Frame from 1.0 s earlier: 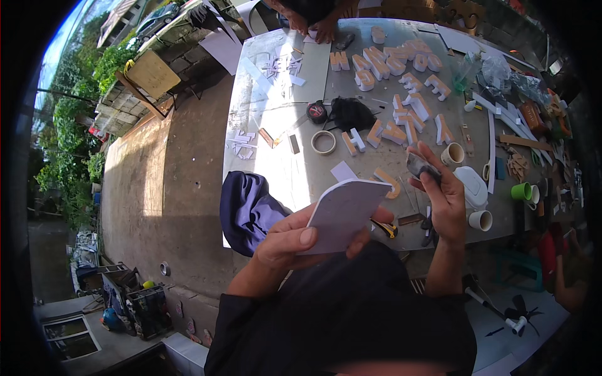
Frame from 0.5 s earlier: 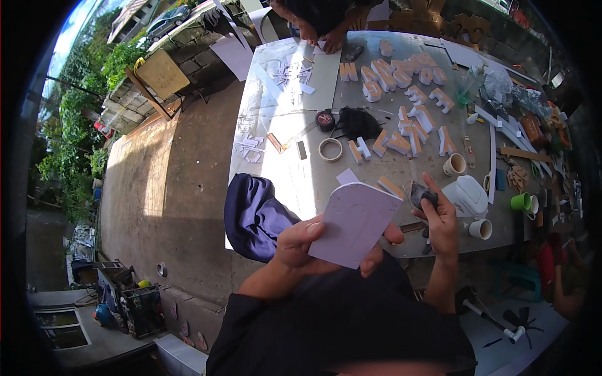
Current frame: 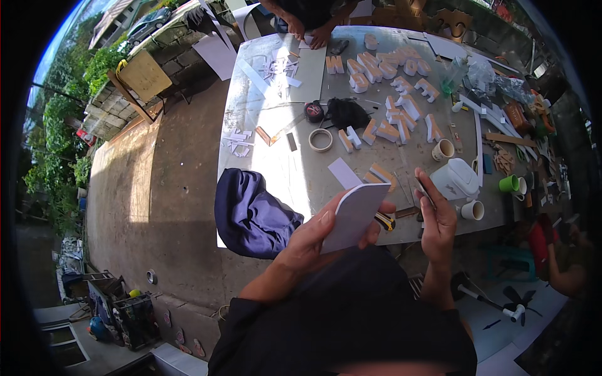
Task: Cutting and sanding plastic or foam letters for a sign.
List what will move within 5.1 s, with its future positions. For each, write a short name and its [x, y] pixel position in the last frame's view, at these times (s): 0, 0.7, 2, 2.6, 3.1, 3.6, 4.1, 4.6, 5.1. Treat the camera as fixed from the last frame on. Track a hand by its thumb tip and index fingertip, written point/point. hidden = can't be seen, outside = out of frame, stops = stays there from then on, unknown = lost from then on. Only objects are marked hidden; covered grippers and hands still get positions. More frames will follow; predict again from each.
white foam board piece with rounded corner: [355, 216] [343, 243] [335, 227] [344, 208] [338, 210] [334, 216] [344, 198] [343, 212] [363, 214]
dark sandpaper block: [426, 194] [360, 228] [362, 200] [382, 160] [364, 195] [359, 193] [376, 154] [419, 160] [428, 196]
left hand: [321, 205]/[376, 190] [338, 266]/[353, 218] [333, 239]/[351, 205] [331, 232]/[350, 193] [331, 223]/[353, 201] [335, 222]/[353, 191] [328, 222]/[351, 186] [302, 205]/[369, 192] [333, 210]/[382, 190]
right hand: [422, 201]/[418, 174] [376, 227]/[348, 210] [356, 223]/[336, 210] [392, 173]/[366, 152] [356, 217]/[337, 201] [357, 206]/[339, 188] [383, 162]/[367, 141] [424, 166]/[412, 139] [429, 200]/[420, 169]

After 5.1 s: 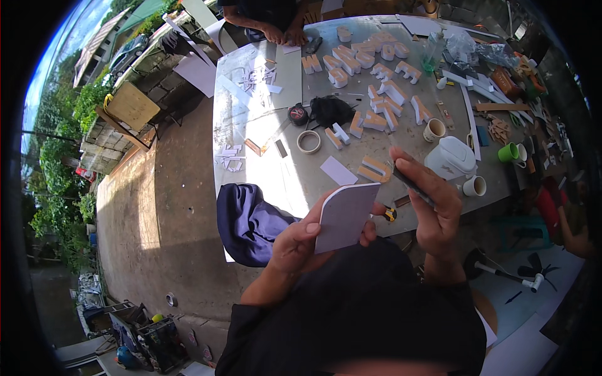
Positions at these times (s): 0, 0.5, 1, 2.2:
white foam board piece with rounded corner: [345, 216] [381, 208] hidden [381, 203]
dark sandpaper block: [413, 187] [403, 231] [392, 212] [395, 203]
left hand: [311, 217]/[365, 187] [376, 237]/[383, 182] [375, 228]/[378, 186] [351, 174]/[389, 155]
right hand: [416, 190]/[398, 161] [403, 233]/[391, 215] [393, 228]/[377, 214] [395, 202]/[399, 195]

